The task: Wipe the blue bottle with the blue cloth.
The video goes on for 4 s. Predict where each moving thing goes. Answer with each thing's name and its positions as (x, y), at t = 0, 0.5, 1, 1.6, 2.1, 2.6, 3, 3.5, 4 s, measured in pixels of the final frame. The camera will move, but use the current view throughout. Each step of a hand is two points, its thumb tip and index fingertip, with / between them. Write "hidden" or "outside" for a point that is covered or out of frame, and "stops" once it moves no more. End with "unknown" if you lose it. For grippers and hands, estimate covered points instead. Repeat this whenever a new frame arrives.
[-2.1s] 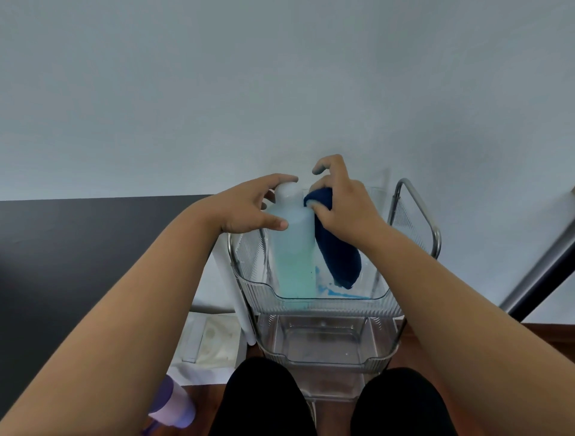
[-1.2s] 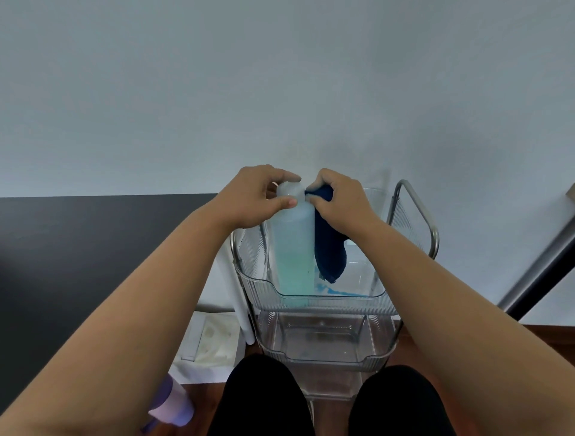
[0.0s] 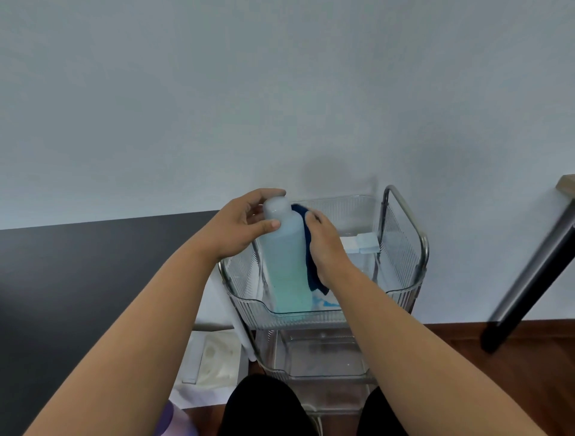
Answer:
translucent blue bottle: (287, 257) (285, 258) (290, 259) (287, 261) (286, 248) (277, 192) (275, 179) (276, 154) (273, 138)
dark blue cloth: (310, 249) (312, 246) (315, 240) (315, 240) (316, 253) (310, 230) (296, 219) (299, 202) (300, 207)
left hand: (276, 224)/(282, 196) (278, 229)/(286, 199) (302, 213)/(293, 188) (300, 215)/(282, 187) (303, 216)/(264, 199) (280, 155)/(254, 146) (275, 142)/(253, 134) (275, 120)/(266, 105) (245, 81)/(288, 99)
right hand: (306, 212)/(293, 212) (299, 208)/(288, 216) (313, 202)/(301, 205) (313, 201)/(300, 208) (315, 218)/(304, 218) (308, 203)/(308, 175) (287, 216)/(284, 179) (284, 199)/(276, 164) (276, 221)/(272, 170)

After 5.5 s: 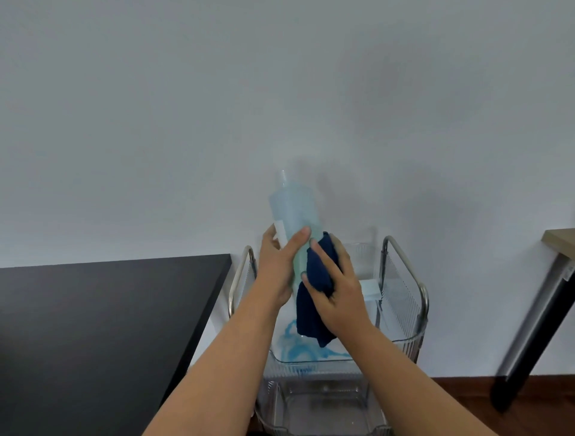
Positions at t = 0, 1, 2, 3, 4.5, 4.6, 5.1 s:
translucent blue bottle: (300, 232) (274, 218) (302, 235) (283, 221) (275, 210) (275, 211) (280, 207)
dark blue cloth: (316, 290) (314, 285) (307, 235) (329, 298) (310, 278) (308, 275) (321, 297)
left hand: (310, 231)/(291, 224) (292, 223)/(274, 222) (279, 220)/(296, 211) (302, 230)/(289, 216) (289, 219)/(283, 211) (293, 221)/(285, 212) (300, 217)/(285, 201)
right hand: (303, 278)/(311, 239) (297, 270)/(309, 227) (302, 193)/(311, 178) (343, 254)/(318, 257) (306, 289)/(323, 245) (309, 273)/(326, 233) (340, 244)/(319, 246)

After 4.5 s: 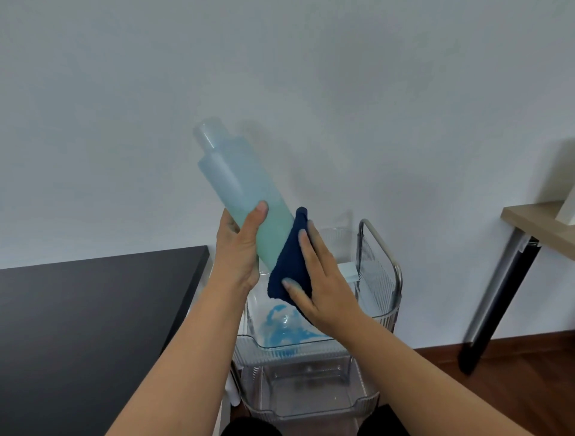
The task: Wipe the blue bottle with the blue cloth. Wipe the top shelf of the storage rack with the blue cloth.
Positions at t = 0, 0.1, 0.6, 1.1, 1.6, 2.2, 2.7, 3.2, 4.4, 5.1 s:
translucent blue bottle: (251, 196) (251, 197) (255, 192) (285, 214) (340, 253) (347, 256) (355, 252) stops
dark blue cloth: (289, 263) (287, 260) (301, 282) (344, 274) (385, 243) (383, 243) (327, 281) (314, 292) (297, 338) (326, 319)
left hand: (266, 204)/(259, 198) (269, 206)/(262, 198) (276, 202)/(261, 186) (312, 229)/(272, 204) (359, 263)/(329, 238) (365, 265)/(332, 236) (276, 265)/(267, 243) (258, 273)/(251, 254) (228, 274)/(238, 255) (223, 275)/(237, 258)
right hand: (286, 274)/(301, 229) (288, 258)/(303, 217) (318, 228)/(297, 231) (349, 244)/(341, 246) (399, 209)/(388, 209) (388, 213)/(379, 210) (307, 254)/(308, 260) (298, 274)/(299, 269) (285, 345)/(274, 348) (320, 306)/(317, 303)

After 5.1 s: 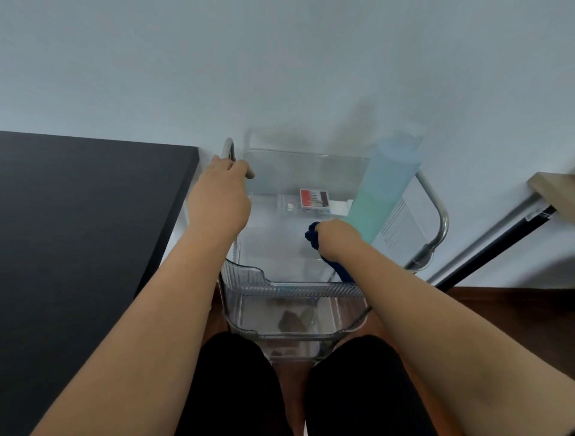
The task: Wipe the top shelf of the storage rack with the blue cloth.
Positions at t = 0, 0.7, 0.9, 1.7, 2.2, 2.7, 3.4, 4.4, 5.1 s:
dark blue cloth: (329, 255) (352, 267) (334, 276) (269, 246) (320, 280) (277, 246) (252, 262) (308, 284) (321, 285)
left hand: (226, 189)/(244, 170) (225, 193)/(229, 149) (225, 193)/(222, 143) (224, 181)/(217, 154) (239, 176)/(226, 139) (240, 172)/(229, 134) (240, 172)/(228, 134) (236, 167)/(226, 135) (233, 169)/(227, 156)
right hand: (327, 241)/(321, 236) (349, 257)/(346, 255) (327, 259)/(331, 259) (270, 226)/(260, 222) (304, 266)/(306, 265) (271, 221)/(268, 221) (265, 274)/(244, 268) (303, 281)/(279, 283) (320, 275)/(295, 282)

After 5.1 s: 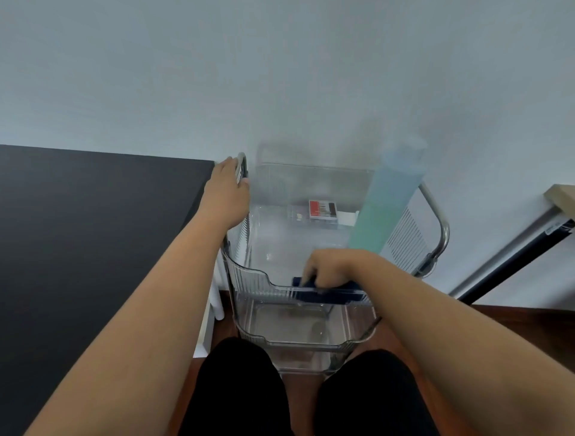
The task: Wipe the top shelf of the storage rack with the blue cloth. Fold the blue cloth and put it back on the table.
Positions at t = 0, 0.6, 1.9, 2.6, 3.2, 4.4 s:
dark blue cloth: (325, 291) (317, 290) (269, 230) (253, 250) (288, 259) (298, 292)
left hand: (243, 180)/(238, 169) (243, 178)/(236, 155) (239, 179)/(231, 158) (240, 178)/(227, 152) (244, 180)/(234, 150) (273, 203)/(276, 189)
right hand: (323, 281)/(300, 287) (316, 285)/(295, 289) (263, 220)/(257, 223) (255, 250)/(250, 251) (282, 247)/(266, 244) (276, 247)/(292, 220)

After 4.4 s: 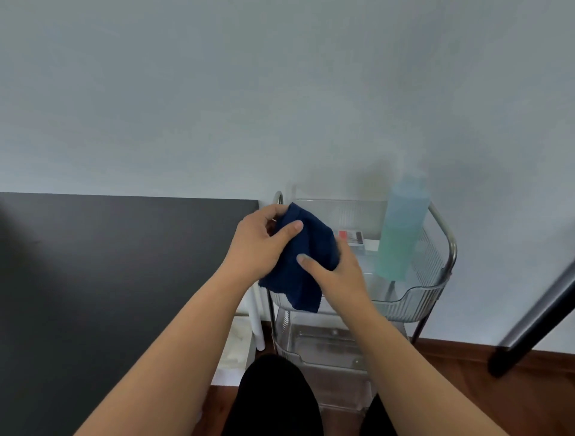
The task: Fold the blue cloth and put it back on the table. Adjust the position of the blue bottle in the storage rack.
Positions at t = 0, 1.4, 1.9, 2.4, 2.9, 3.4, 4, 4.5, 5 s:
translucent blue bottle: (402, 227) (402, 227) (402, 227) (402, 227) (402, 227) (402, 227) (378, 224) (308, 211) (304, 207)
dark blue cloth: (301, 256) (12, 423) outside (53, 413) stops
left hand: (297, 221)/(299, 211) (9, 411)/(22, 404) (113, 357)/(125, 319) (128, 341)/(139, 304) (327, 235)/(330, 211) (398, 201)/(382, 184) (374, 195)/(366, 185) (307, 187)/(297, 176) (300, 186)/(288, 178)
right hand: (300, 255)/(314, 237) (121, 424)/(106, 409) (127, 385)/(143, 333) (141, 368)/(149, 311) (404, 216)/(418, 182) (409, 209)/(429, 175) (380, 205)/(388, 176) (310, 195)/(317, 170) (304, 192)/(309, 169)

